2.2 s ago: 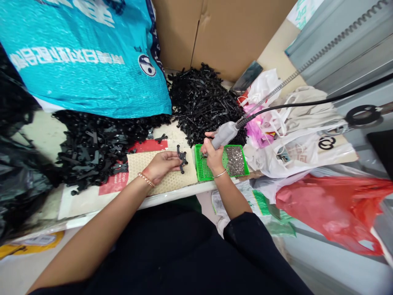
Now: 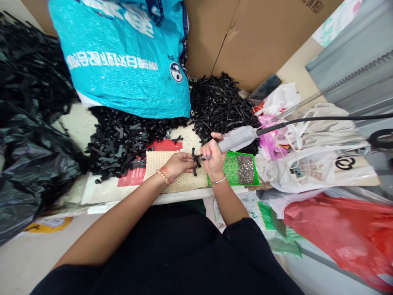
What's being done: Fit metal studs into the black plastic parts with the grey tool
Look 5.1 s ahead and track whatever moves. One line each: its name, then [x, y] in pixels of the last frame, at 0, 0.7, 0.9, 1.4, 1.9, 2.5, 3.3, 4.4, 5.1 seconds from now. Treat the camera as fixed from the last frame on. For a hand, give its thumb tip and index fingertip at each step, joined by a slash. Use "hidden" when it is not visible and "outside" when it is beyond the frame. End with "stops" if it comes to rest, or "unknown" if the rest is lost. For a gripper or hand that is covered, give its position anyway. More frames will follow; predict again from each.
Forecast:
grey corded electric screwdriver: [233, 141] [236, 143] [236, 143] [228, 143] [218, 139] [239, 166] [247, 151] stops
black plastic cross-shaped part: [195, 161] [196, 161] [196, 161] [195, 162] [195, 162] [166, 146] hidden outside hidden
left hand: [200, 165]/[195, 160] [201, 165]/[196, 160] [201, 165]/[196, 160] [201, 166]/[196, 161] [200, 166]/[197, 163] [172, 155]/[167, 141] unknown
right hand: [212, 140]/[212, 137] [213, 141]/[214, 138] [212, 142]/[214, 138] [206, 144]/[206, 142] [198, 147]/[200, 142] [213, 165]/[237, 152] [217, 176]/[243, 165] [201, 127]/[202, 120] [209, 110]/[212, 102]

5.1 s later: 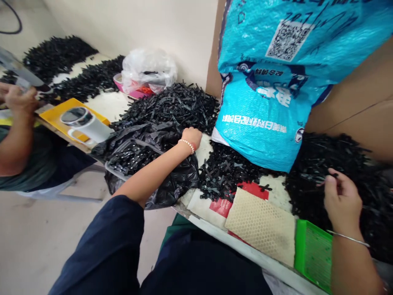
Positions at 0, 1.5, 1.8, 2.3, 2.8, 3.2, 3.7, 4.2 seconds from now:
black plastic cross-shaped part: hidden [266, 250] [269, 257] [273, 257] [251, 236] [259, 236] [264, 249] [279, 265]
left hand: [199, 141]/[199, 141] [272, 266]/[264, 253] [279, 279]/[268, 266] [275, 257]/[266, 254] [255, 234]/[249, 238] [262, 242]/[262, 244] [269, 258]/[263, 252] [284, 286]/[275, 279]
right hand: [325, 180]/[329, 170] [269, 263]/[271, 252] [273, 274]/[270, 266] [286, 272]/[283, 260] [271, 190]/[264, 185] [265, 237]/[256, 234] [270, 253]/[264, 239] [284, 259]/[278, 248]

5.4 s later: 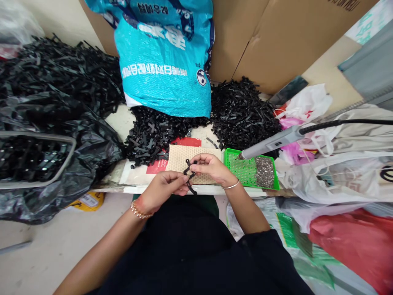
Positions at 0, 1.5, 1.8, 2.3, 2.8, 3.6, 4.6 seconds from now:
grey corded electric screwdriver: [271, 143] [271, 143] [273, 134] [258, 145] [257, 145] [266, 140] [260, 139]
black plastic cross-shaped part: [190, 175] [194, 163] [213, 158] [215, 159] stops
left hand: [192, 179]/[190, 182] [200, 162]/[194, 164] [220, 157]/[214, 157] [223, 159]/[215, 160] stops
right hand: [190, 169]/[190, 164] [245, 163]/[261, 153] [254, 138]/[260, 128] [243, 142]/[240, 141] [243, 141]/[240, 141] [252, 133]/[247, 131] [243, 134]/[241, 133]

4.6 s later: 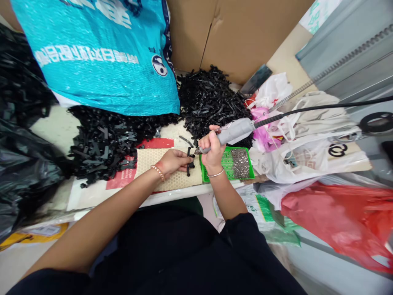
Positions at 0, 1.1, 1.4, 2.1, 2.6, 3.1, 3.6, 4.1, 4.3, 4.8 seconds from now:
grey corded electric screwdriver: [231, 134] [213, 128] [246, 137] [233, 136] [231, 136] [240, 145] [229, 142] stops
right hand: [212, 130]/[211, 129] [195, 134]/[194, 132] [225, 133]/[224, 131] [217, 135]/[216, 133] [215, 136]/[216, 135] [221, 140]/[218, 137] [209, 141]/[209, 138] stops

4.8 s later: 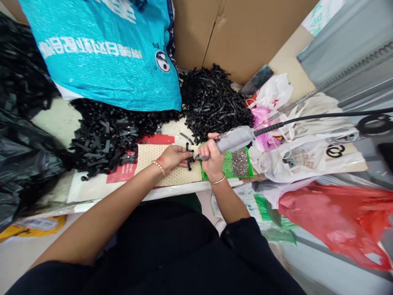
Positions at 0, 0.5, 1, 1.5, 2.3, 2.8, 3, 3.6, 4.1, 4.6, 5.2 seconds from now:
grey corded electric screwdriver: [231, 141] [230, 141] [230, 141] [229, 140] [230, 138] [233, 129] [232, 130] [231, 129] [231, 131] [229, 131] [228, 133]
right hand: [211, 139]/[210, 137] [209, 140]/[209, 138] [209, 140]/[209, 138] [207, 140]/[207, 138] [209, 140]/[208, 134] [218, 129]/[217, 127] [216, 129]/[216, 127] [215, 129]/[215, 128] [217, 129]/[217, 126] [209, 129]/[208, 127] [209, 129]/[208, 129]

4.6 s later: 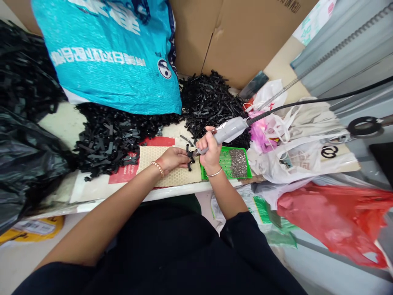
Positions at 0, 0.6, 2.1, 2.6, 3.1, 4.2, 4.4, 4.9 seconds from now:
grey corded electric screwdriver: [226, 133] [226, 135] [222, 152] [224, 155] [212, 150] [208, 147] stops
black plastic cross-shaped part: [190, 157] [189, 157] [188, 157] outside hidden hidden hidden hidden
left hand: [194, 162]/[190, 157] [195, 162]/[190, 157] [197, 160]/[190, 156] outside outside outside outside outside
right hand: [208, 131]/[207, 129] [207, 131]/[206, 131] [214, 145]/[218, 141] [212, 153]/[216, 146] [204, 146]/[209, 139] [198, 145]/[203, 138] stops

